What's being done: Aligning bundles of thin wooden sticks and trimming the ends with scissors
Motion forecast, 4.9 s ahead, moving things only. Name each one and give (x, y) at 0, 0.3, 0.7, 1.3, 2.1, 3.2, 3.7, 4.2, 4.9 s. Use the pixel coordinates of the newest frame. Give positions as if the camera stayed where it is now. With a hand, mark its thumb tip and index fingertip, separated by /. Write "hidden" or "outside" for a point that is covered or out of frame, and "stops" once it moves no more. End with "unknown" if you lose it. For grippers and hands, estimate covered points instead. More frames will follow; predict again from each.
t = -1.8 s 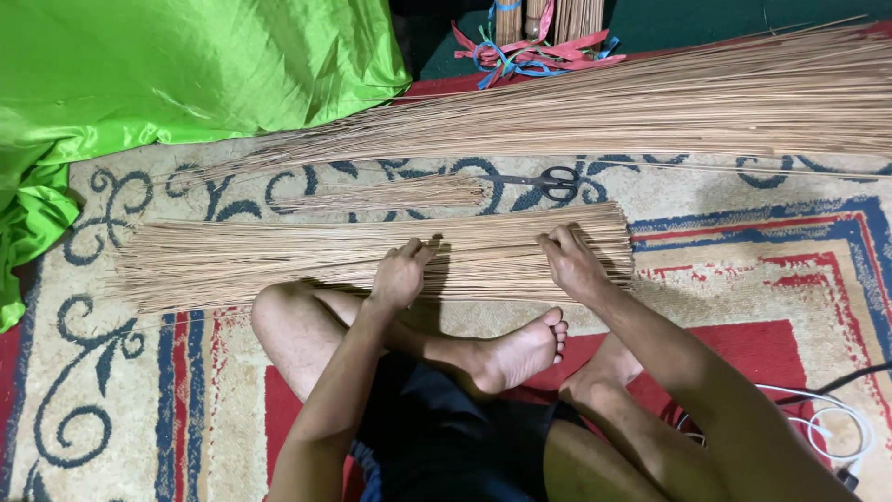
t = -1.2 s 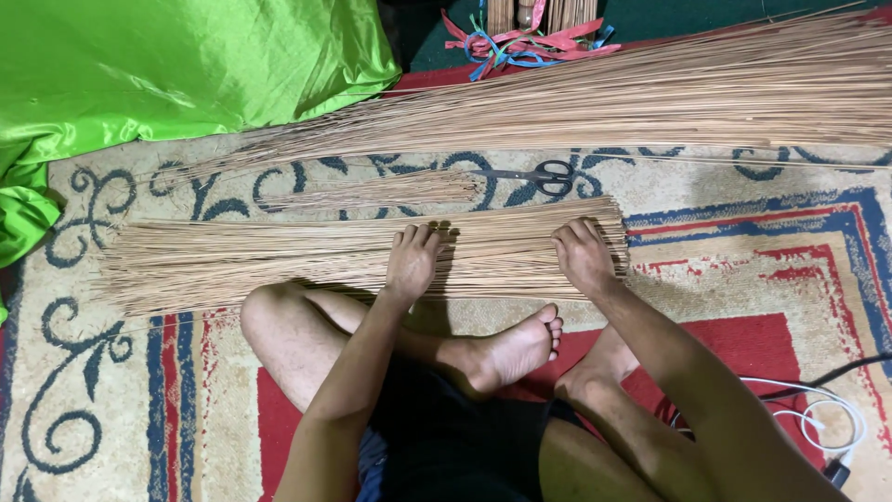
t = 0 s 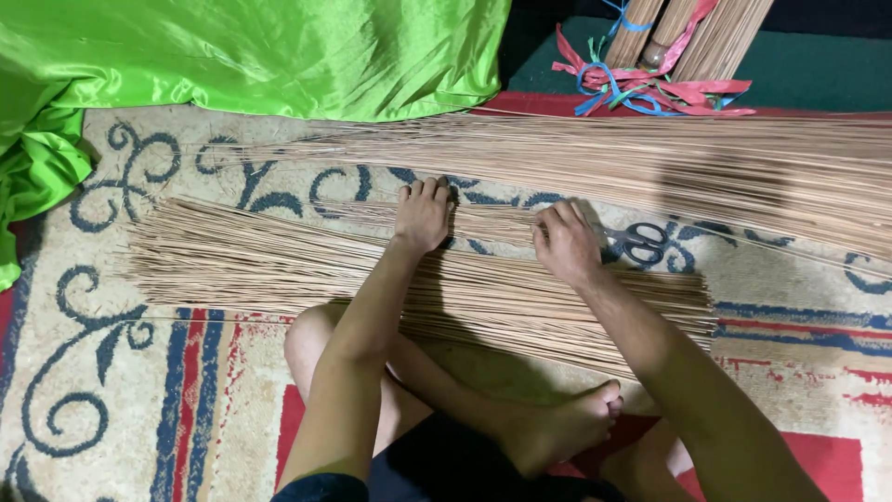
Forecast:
few thin wooden sticks: hidden hidden hidden hidden (531, 156) (532, 221) (544, 268) (556, 280) (569, 285)
left hand: (452, 207)/(444, 197) (454, 196)/(448, 189) (469, 167)/(466, 165) (470, 163)/(466, 162) (478, 159)/(485, 156) (509, 232)/(512, 233) (482, 265)/(483, 263) (488, 280)/(488, 277) (502, 288)/(497, 286)
right hand: (535, 229)/(538, 218) (532, 213)/(535, 202) (530, 214)/(533, 203) (543, 218)/(546, 207) (564, 242)/(571, 219) (545, 238)/(541, 220) (605, 283)/(601, 279) (620, 297)/(616, 292) (640, 306)/(636, 302)

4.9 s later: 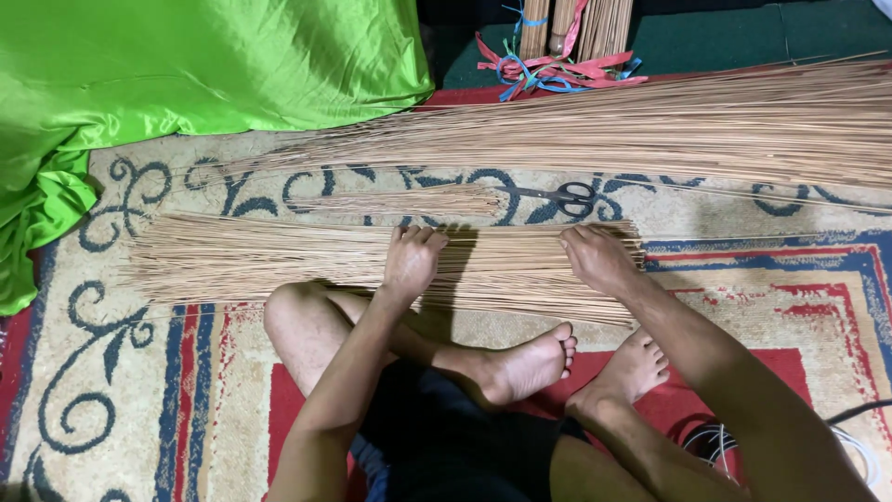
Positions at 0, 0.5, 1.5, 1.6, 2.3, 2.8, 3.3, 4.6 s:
few thin wooden sticks: (502, 236) (505, 238) (533, 240) (536, 239) (541, 237) (540, 231) (536, 236) (537, 248)
left hand: (444, 245)/(440, 244) (480, 249)/(478, 250) (508, 250)/(512, 251) (515, 249)/(518, 248) (514, 247)/(515, 246) (517, 242)/(518, 241) (512, 246)/(516, 247) (519, 252)/(523, 253)
right hand: (566, 246)/(564, 244) (534, 253)/(533, 250) (624, 253)/(623, 241) (638, 252)/(634, 240) (649, 245)/(644, 222) (643, 227)/(650, 217) (651, 218)/(658, 211) (554, 248)/(550, 241)

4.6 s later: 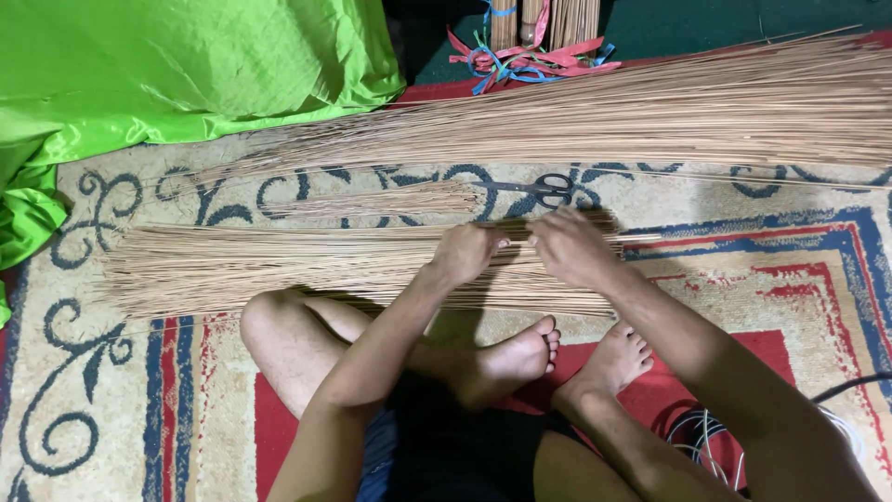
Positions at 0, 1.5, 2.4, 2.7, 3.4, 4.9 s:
few thin wooden sticks: (516, 243) (594, 247) (612, 256) (648, 253) (627, 255) (573, 230)
left hand: (498, 248)/(503, 248) (475, 258)/(482, 255) (472, 257)/(478, 256) (448, 266)/(451, 262) (466, 264)/(463, 249) (429, 209)/(429, 196)
right hand: (533, 242)/(528, 235) (514, 258)/(512, 258) (537, 261)/(528, 258) (578, 261)/(579, 260) (490, 248)/(490, 259) (554, 197)/(561, 179)

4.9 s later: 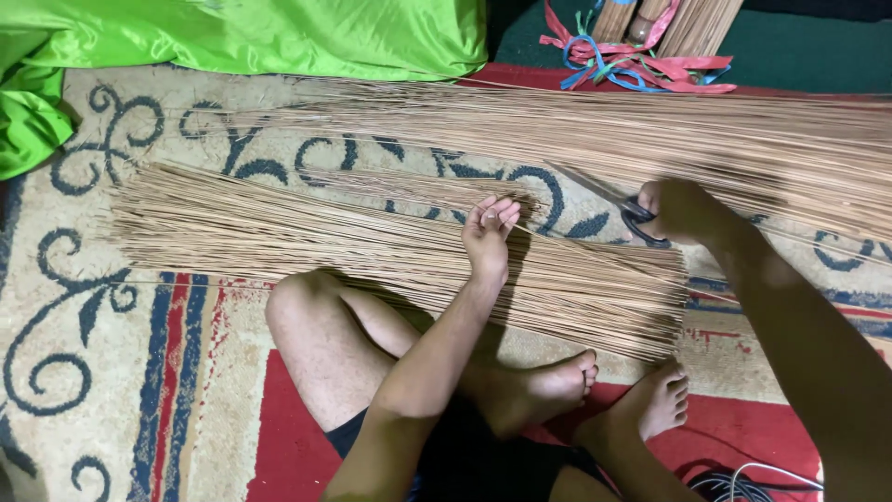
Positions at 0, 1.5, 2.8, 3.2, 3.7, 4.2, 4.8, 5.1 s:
black-handled scissors: (624, 206) (544, 204) (595, 208) stops
few thin wooden sticks: (648, 273) (651, 277) (662, 293) (664, 293) (701, 299) (704, 284) (590, 258) (566, 256)
left hand: (489, 212)/(491, 198) (505, 224)/(513, 208) (494, 235)/(497, 222) (443, 211)/(443, 198) (530, 259)/(536, 238) (472, 249)/(468, 248) (483, 261)/(488, 261) (499, 270)/(504, 273)
right hand: (639, 234)/(648, 215) (555, 227)/(582, 206) (588, 223)/(587, 223) (572, 265)/(568, 271) (559, 273)/(545, 264) (626, 272)/(619, 267) (604, 275)/(599, 271) (597, 272)/(594, 269)

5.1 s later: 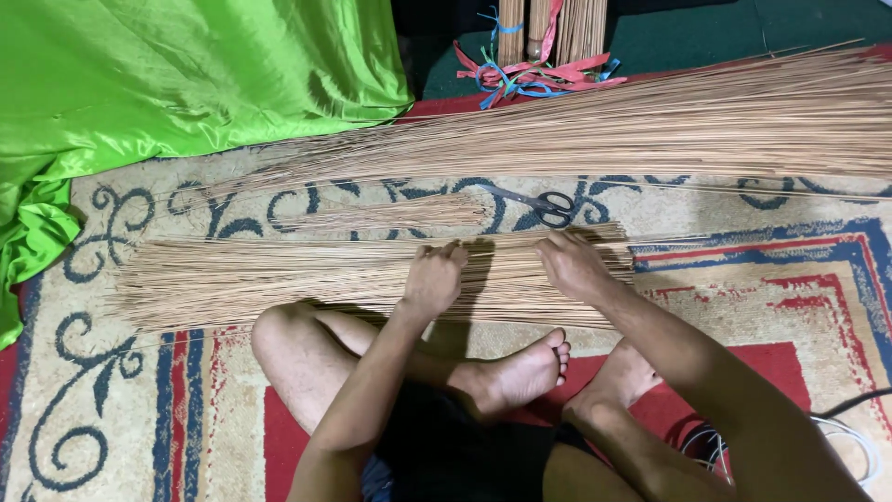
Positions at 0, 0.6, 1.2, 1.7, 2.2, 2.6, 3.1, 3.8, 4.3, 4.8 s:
few thin wooden sticks: (509, 245) (487, 255) hidden hidden hidden hidden hidden hidden hidden hidden
few thin wooden sticks: hidden hidden hidden hidden hidden hidden (426, 173) (446, 220) (468, 240) (476, 244)
left hand: (451, 269)/(457, 272) (433, 271)/(442, 267) (446, 272)/(445, 267) (446, 273)/(443, 269) (412, 229)/(409, 225) (395, 190)/(390, 184) (398, 179)/(394, 179) (373, 233)/(371, 235) (446, 254)/(441, 252) (462, 258)/(458, 258)
right hand: (541, 254)/(540, 253) (551, 261)/(547, 256) (552, 264)/(550, 258) (551, 262)/(552, 257) (478, 214)/(481, 207) (438, 190)/(441, 185) (445, 196)/(447, 190) (486, 226)/(485, 222) (491, 255)/(489, 251) (492, 258)/(494, 256)

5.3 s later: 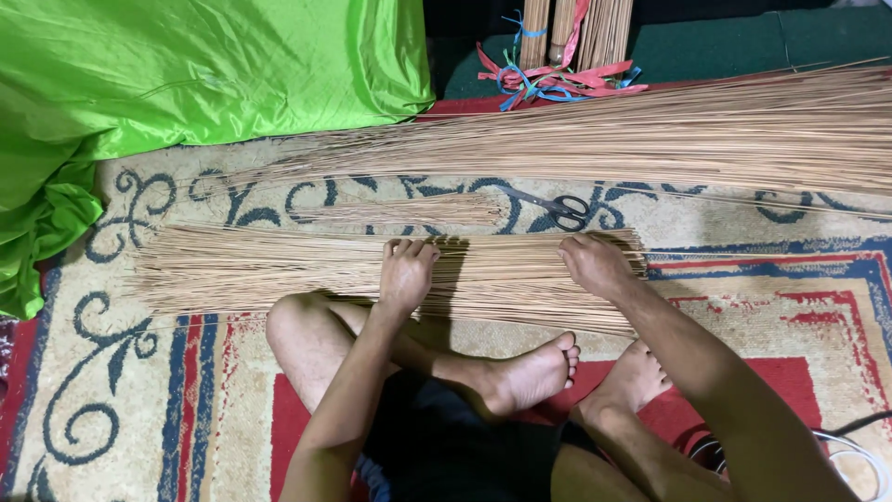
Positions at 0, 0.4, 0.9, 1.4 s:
few thin wooden sticks: (499, 245) (503, 249) (507, 255) (519, 255)
left hand: (438, 257)/(434, 256) (496, 261)/(492, 263) (482, 264)/(479, 269) (473, 268)/(491, 257)
right hand: (561, 254)/(565, 254) (511, 263)/(514, 264) (539, 265)/(541, 265) (578, 263)/(577, 263)

